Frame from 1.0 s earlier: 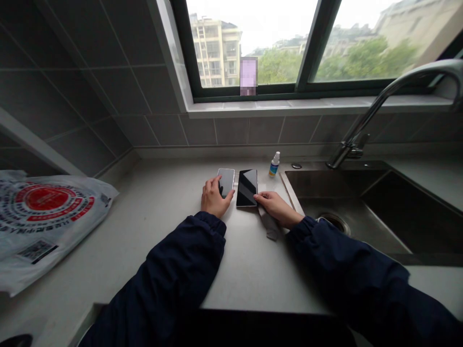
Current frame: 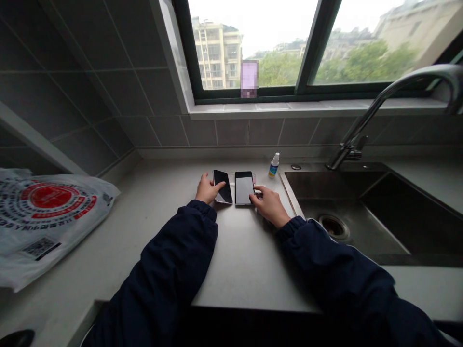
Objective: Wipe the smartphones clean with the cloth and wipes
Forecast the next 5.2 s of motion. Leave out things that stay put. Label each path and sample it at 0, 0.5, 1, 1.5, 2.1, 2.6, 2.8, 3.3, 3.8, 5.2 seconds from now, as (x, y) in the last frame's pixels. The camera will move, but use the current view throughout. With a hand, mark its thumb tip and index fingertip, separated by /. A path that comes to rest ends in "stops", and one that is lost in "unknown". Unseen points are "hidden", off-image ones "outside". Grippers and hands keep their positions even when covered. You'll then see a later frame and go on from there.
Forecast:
light-edged smartphone: (223, 187) (223, 182) (240, 197) (242, 204) (242, 210) (242, 202) (245, 208) (246, 210) (243, 209) (241, 208)
dark-edged smartphone: (245, 188) (244, 175) stops
light grey cleaning cloth: (266, 222) (266, 214) (271, 191) (232, 193) (245, 194) (238, 204) (247, 192) (249, 192) (245, 197) (242, 198)
left hand: (226, 183)/(212, 172) (221, 177)/(226, 174) (228, 182)/(245, 181) (220, 182)/(245, 182) (227, 186)/(245, 179) (220, 185)/(248, 182) (225, 185)/(250, 180) (229, 185)/(251, 182) stops
right hand: (251, 194)/(251, 188) (259, 190)/(258, 188) (272, 173)/(278, 170) (240, 186)/(235, 178) (240, 216)/(236, 190) (240, 220)/(230, 201) (245, 208)/(240, 188) (247, 204)/(240, 189) (243, 214)/(235, 199) (245, 208)/(235, 198)

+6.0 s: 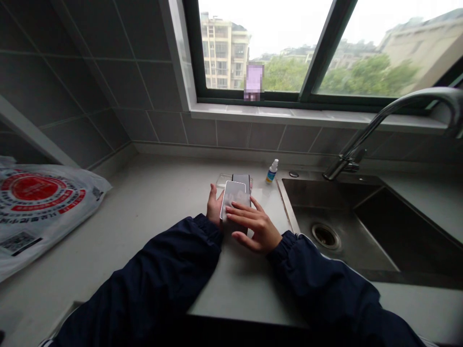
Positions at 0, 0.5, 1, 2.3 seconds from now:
right hand: (233, 233)/(226, 216) (239, 215)/(232, 199) (238, 223)/(231, 217) (236, 224)/(229, 217)

